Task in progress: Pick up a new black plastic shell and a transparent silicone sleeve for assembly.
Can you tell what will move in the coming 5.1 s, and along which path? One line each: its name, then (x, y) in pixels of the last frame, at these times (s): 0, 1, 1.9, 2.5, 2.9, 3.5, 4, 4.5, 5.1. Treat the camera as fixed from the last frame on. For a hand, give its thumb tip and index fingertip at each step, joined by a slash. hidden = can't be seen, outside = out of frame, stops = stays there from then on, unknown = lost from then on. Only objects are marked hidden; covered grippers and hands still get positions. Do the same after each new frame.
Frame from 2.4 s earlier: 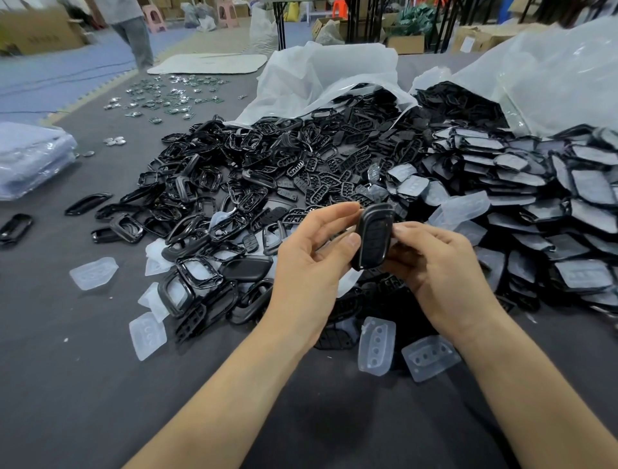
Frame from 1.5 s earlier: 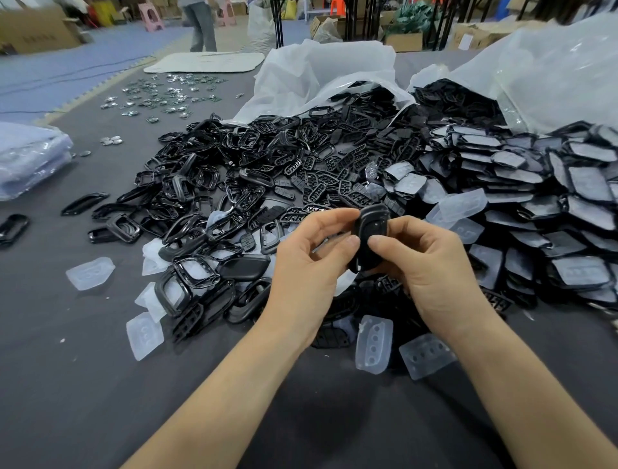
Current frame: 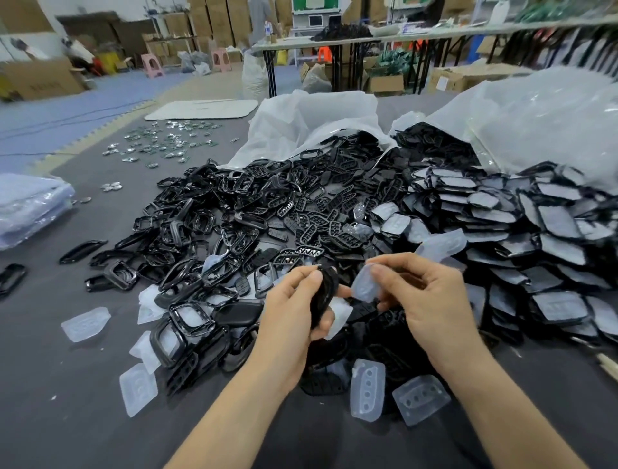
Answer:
black plastic key shell: (323, 292) (319, 282) (335, 276) (331, 280) (340, 271) (350, 271) (355, 289) (364, 276) (363, 283)
translucent silicone sleeve: (366, 282) (368, 273) (386, 256) (363, 275) (360, 283) (356, 288) (356, 294) (356, 294) (347, 295)
left hand: (317, 274)/(331, 280) (320, 276)/(337, 276) (337, 287)/(353, 258) (331, 287)/(350, 266) (338, 289)/(355, 265) (344, 298)/(366, 280) (344, 307)/(379, 275) (344, 306)/(380, 275) (351, 290)/(368, 285)
right hand: (369, 268)/(364, 266) (387, 266)/(383, 269) (400, 249)/(402, 243) (379, 266)/(383, 261) (371, 272)/(379, 267) (367, 275)/(372, 274) (364, 275)/(367, 273) (362, 276)/(373, 270) (368, 276)/(363, 274)

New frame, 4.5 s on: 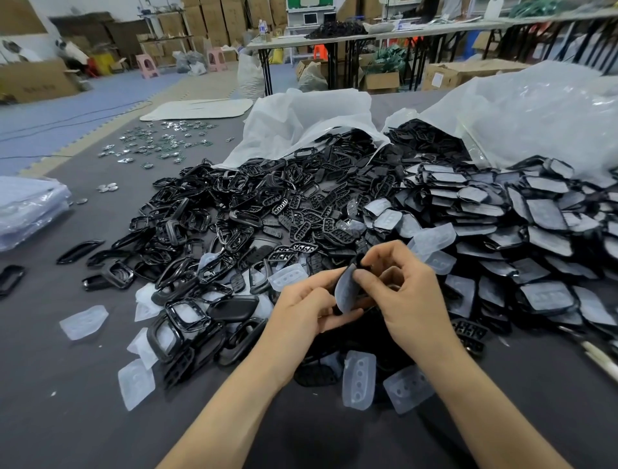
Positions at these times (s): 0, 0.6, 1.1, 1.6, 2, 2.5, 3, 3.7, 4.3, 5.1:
black plastic key shell: (353, 271) (353, 278) (350, 282) (350, 286) (352, 286) (356, 290) (364, 287) (357, 289) (350, 293) (349, 288)
left hand: (335, 300)/(369, 269) (342, 285)/(358, 279) (344, 289)/(360, 283) (342, 288)/(339, 291) (344, 290)/(343, 291) (346, 293)/(350, 291) (337, 283)/(358, 281) (334, 287)/(354, 288) (333, 286)/(353, 291) (330, 279)/(354, 282)
right hand: (353, 272)/(362, 265) (359, 272)/(352, 269) (349, 281)/(350, 278) (348, 281)/(349, 277) (352, 285)/(352, 270) (359, 284)/(362, 273) (364, 281)/(364, 268) (358, 283)/(350, 281) (346, 282)/(349, 282) (347, 274)/(349, 277)

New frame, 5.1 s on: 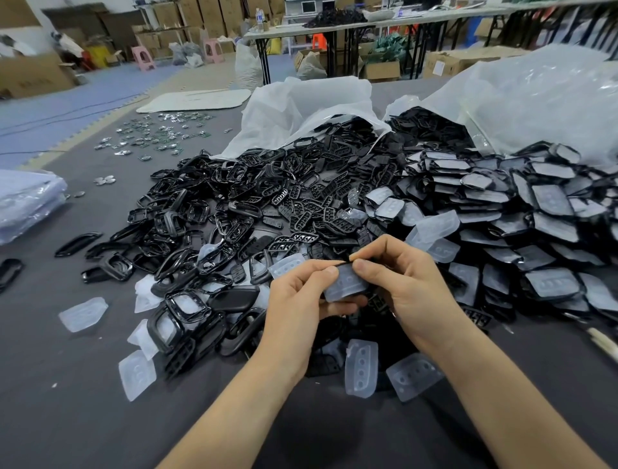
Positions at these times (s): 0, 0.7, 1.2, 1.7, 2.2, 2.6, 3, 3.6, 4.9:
black plastic key shell: (351, 277) (348, 264) (349, 265) (353, 261) (344, 266) (335, 254) (349, 263) (344, 262) (363, 265)
translucent silicone sleeve: (346, 281) (348, 275) (347, 275) (352, 269) (339, 262) (337, 260) (409, 239) (393, 238) (385, 244)
left hand: (333, 268)/(357, 270) (332, 265)/(363, 261) (330, 262)/(362, 263) (332, 272)/(363, 262) (324, 272)/(348, 256) (325, 268)/(354, 260) (324, 274)/(357, 256) (322, 271)/(348, 258) (346, 272)/(345, 237)
right hand: (349, 263)/(352, 265) (353, 258)/(358, 260) (353, 260)/(356, 260) (369, 249)/(358, 250) (338, 283)/(334, 248) (342, 270)/(341, 261) (416, 230)/(425, 216) (408, 257)/(385, 236) (379, 239)/(382, 234)

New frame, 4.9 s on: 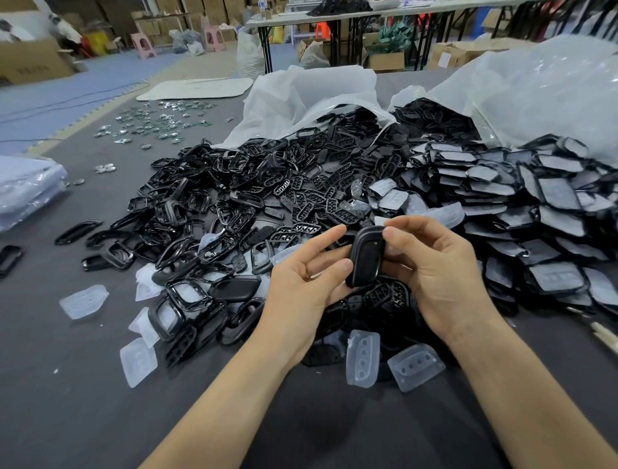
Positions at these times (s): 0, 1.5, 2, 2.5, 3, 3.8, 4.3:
black plastic key shell: (366, 256) (345, 250) (356, 256) (356, 258) (354, 256) (347, 259) (357, 245)
translucent silicone sleeve: (388, 235) (378, 239) (380, 240) (378, 245) hidden hidden hidden
left hand: (348, 263)/(347, 228) (331, 258)/(332, 228) (342, 264)/(355, 243) (343, 262)/(353, 247) (345, 262)/(349, 246) (340, 252)/(350, 256) (347, 259)/(351, 259)
right hand: (382, 230)/(385, 225) (383, 245)/(376, 237) (376, 247)/(381, 235) (379, 243)/(373, 243) (355, 272)/(355, 274) (358, 267)/(351, 276) (378, 233)/(362, 242)

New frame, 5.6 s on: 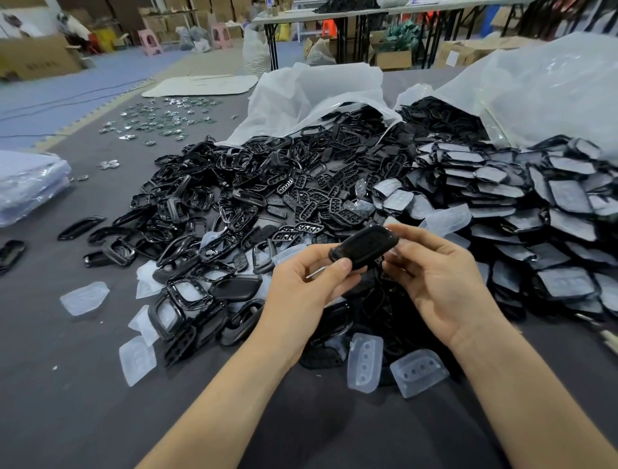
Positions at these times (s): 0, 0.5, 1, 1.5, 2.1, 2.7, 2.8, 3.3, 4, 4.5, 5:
black plastic key shell: (364, 247) (343, 228) (339, 234) (346, 242) (356, 252) (361, 248) (359, 244) (346, 245) stops
translucent silicone sleeve: (392, 230) (389, 231) (387, 231) (400, 229) (385, 246) (405, 227) (398, 232) (376, 242) (395, 233) (417, 218) (417, 225)
left hand: (347, 263)/(355, 251) (329, 252)/(327, 238) (326, 247)/(328, 240) (338, 251)/(342, 244) (350, 266)/(357, 240) (354, 268)/(346, 249) (347, 265)/(338, 255) (344, 261)/(333, 248) (343, 256)/(346, 239) (343, 257)/(343, 233) (345, 259)/(347, 231)
right hand: (388, 241)/(381, 230) (396, 233)/(397, 223) (390, 231)/(397, 228) (408, 224)/(409, 217) (385, 237)/(386, 237) (409, 228)/(418, 227) (401, 235)/(415, 233) (384, 236)/(389, 234) (402, 227)/(407, 220) (426, 211)/(435, 208) (419, 218)/(429, 216)

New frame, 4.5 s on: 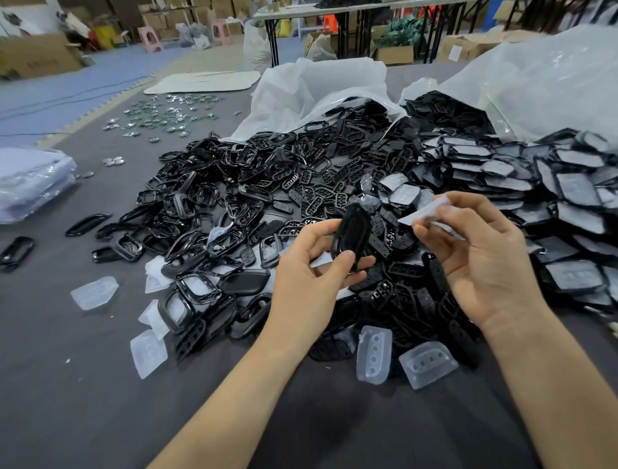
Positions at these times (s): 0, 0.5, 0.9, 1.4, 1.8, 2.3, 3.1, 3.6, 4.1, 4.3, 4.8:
black plastic key shell: (351, 235) (355, 237) (357, 236) (348, 237) (350, 231) (358, 228) (372, 244) (360, 249) (351, 244) stops
translucent silicone sleeve: (425, 211) (425, 218) (419, 225) (410, 234) (368, 252) (370, 251) (401, 255) (391, 283) (385, 292) (382, 292) (379, 283)
left hand: (351, 250)/(351, 226) (353, 252)/(355, 224) (349, 249)/(357, 225) (339, 247)/(344, 233) (344, 247)/(343, 239) (359, 250)/(354, 242) (350, 252)/(361, 236) (343, 236)/(343, 217) (335, 238)/(336, 220) (346, 245)/(350, 237) (349, 245)/(353, 235)
right hand: (433, 204)/(444, 200) (426, 210)/(437, 208) (414, 215)/(426, 209) (405, 220)/(414, 217) (372, 237)/(376, 235) (371, 235)/(377, 233) (391, 219)/(383, 236) (373, 251)/(371, 263) (361, 261)/(364, 280) (360, 260)/(363, 279) (369, 250)/(366, 267)

